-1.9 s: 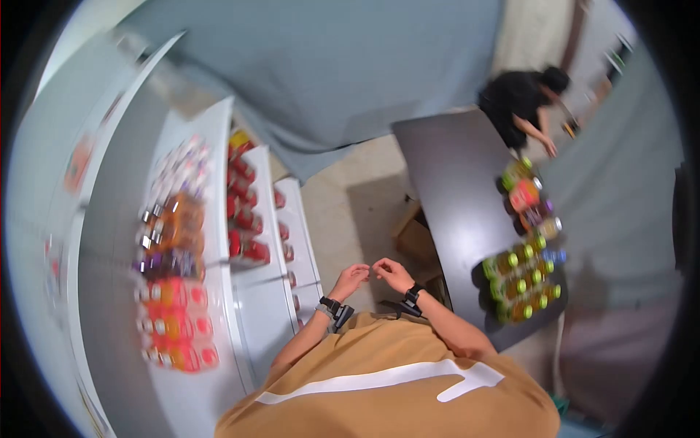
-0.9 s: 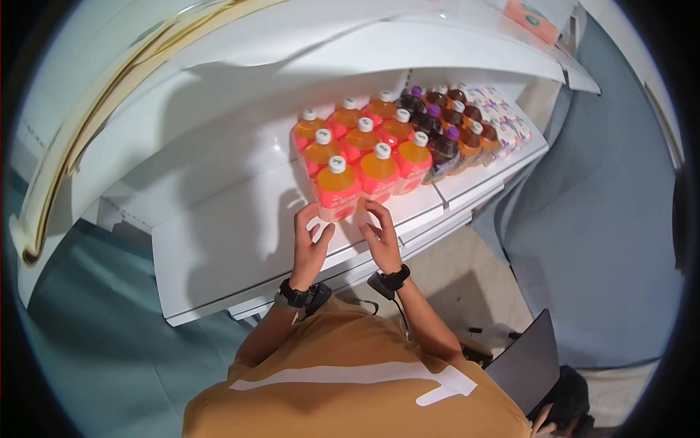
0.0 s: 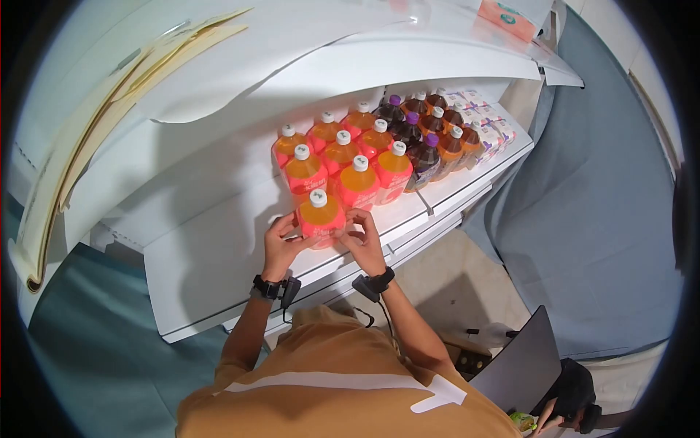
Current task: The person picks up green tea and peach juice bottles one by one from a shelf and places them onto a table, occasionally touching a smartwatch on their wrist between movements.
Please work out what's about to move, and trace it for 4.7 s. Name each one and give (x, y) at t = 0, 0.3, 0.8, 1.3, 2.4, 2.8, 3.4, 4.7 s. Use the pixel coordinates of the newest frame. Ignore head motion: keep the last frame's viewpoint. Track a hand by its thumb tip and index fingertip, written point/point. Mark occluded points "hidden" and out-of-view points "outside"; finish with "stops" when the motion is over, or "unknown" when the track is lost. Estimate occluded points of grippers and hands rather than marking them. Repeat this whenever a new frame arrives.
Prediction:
peach juice bottle with pink label: (320, 218) (322, 231) (322, 227) (370, 256) (503, 404) (493, 414) (491, 412) outside
left hand: (317, 239)/(301, 213) (329, 251)/(309, 204) (341, 244)/(317, 209) (377, 284)/(369, 235) (490, 406)/(505, 404) (483, 412)/(494, 416) (495, 411)/(501, 417) outside
right hand: (335, 235)/(347, 215) (328, 233)/(334, 208) (328, 232)/(333, 208) (365, 260)/(382, 241) (509, 408)/(507, 412) (496, 417)/(498, 419) (489, 403)/(483, 403) (498, 432)/outside

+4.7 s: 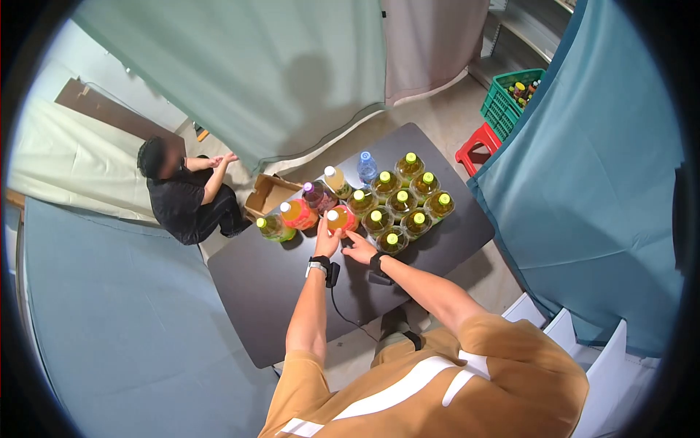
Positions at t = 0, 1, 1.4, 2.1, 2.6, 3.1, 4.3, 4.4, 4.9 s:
left hand: (339, 229)/(323, 209) (396, 356)/(394, 353) (405, 380)/(402, 376) outside outside outside outside outside outside
right hand: (339, 252)/(346, 229) (389, 325)/(388, 328) (392, 371)/(394, 371) outside outside outside outside outside outside

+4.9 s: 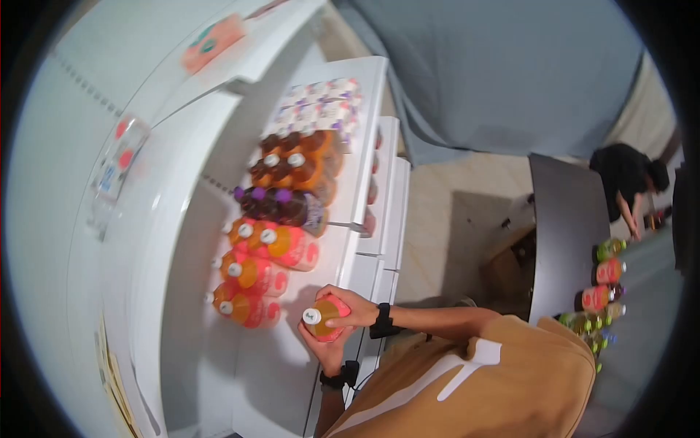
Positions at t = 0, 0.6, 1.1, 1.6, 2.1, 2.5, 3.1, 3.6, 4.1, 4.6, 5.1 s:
peach juice bottle with pink label: (326, 319) (484, 239) (560, 260) (562, 291) (562, 285) (564, 287) (574, 290) (589, 300) stops
left hand: (350, 325)/(308, 311) (490, 261)/(482, 235) (550, 274)/(560, 255) (554, 294)/(569, 286) (560, 284)/(575, 276) (567, 282)/(573, 276) (577, 286)/(585, 279) (591, 298)/(598, 290) (588, 298)/(595, 290) (555, 284)/(551, 283) (512, 270)/(509, 269)
right hand: (325, 325)/(318, 301) (499, 245)/(499, 226) (570, 265)/(574, 262) (571, 289)/(571, 301) (565, 284)/(555, 300) (566, 286)/(556, 301) (577, 290)/(565, 302) (593, 296)/(587, 303) (585, 300)/(578, 303) (600, 289)/(597, 286) unknown

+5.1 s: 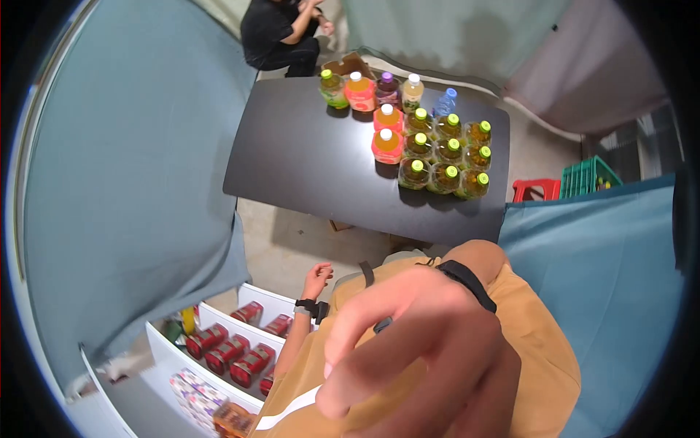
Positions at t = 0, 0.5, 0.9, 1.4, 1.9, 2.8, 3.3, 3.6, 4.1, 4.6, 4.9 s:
left hand: (329, 269)/(329, 265) (321, 328)/(320, 324) (341, 383)/(340, 379) (358, 434)/(354, 434) outside outside outside outside outside stops

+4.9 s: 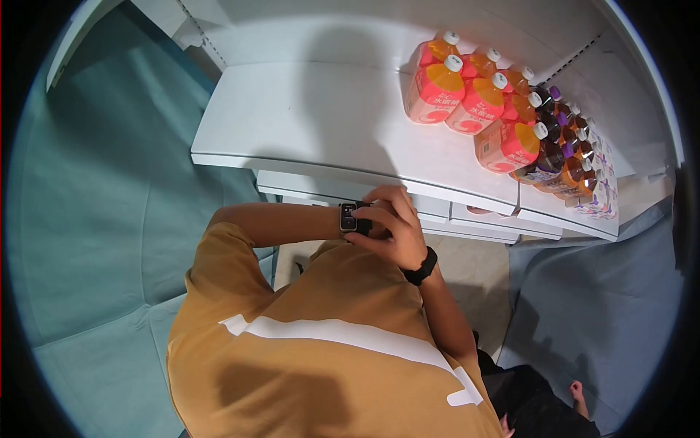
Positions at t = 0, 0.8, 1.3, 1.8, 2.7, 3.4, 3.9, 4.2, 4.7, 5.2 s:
peach juice bottle with pink label: (434, 92) (434, 92) (434, 92) (434, 92) (434, 92) (434, 92) (434, 92) (434, 92) (432, 96) (420, 135)
left hand: (349, 188)/(355, 168) (346, 190)/(352, 170) (345, 193)/(352, 173) (348, 195)/(354, 177) (347, 203)/(355, 186) (360, 211)/(368, 200) (418, 216)/(418, 208) (447, 165)/(450, 139) (440, 112)/(434, 70) (421, 163)/(426, 119)
right hand: (354, 236)/(360, 210) (354, 227)/(358, 197) (355, 227)/(360, 210) (358, 227)/(365, 213) (360, 231)/(371, 213) (362, 232)/(374, 214) (393, 218)/(406, 206) (464, 197)/(468, 197) (450, 182)/(461, 175) (414, 169)/(459, 134)

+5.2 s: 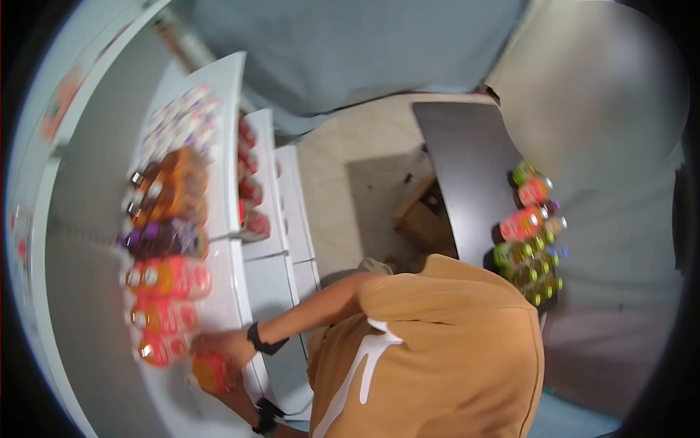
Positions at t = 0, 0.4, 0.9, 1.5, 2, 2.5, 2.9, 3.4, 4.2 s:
peach juice bottle with pink label: (212, 371) (263, 336) (392, 255) (477, 248) (481, 238) (483, 234) (504, 233) stops
left hand: (230, 368)/(199, 374) (280, 343)/(245, 327) (401, 276)/(394, 241) (477, 259)/(490, 241) (480, 243)/(495, 231) (488, 232)/(496, 220) (510, 232)/(513, 222) (486, 232)/(489, 218) (395, 250)/(392, 246)
right hand: (235, 386)/(193, 356) (287, 358)/(252, 322) (397, 280)/(398, 245) (466, 259)/(485, 246) (473, 244)/(492, 240) (475, 236)/(475, 249) (490, 234)/(492, 242) (491, 245)/(488, 247) (423, 253)/(422, 254)

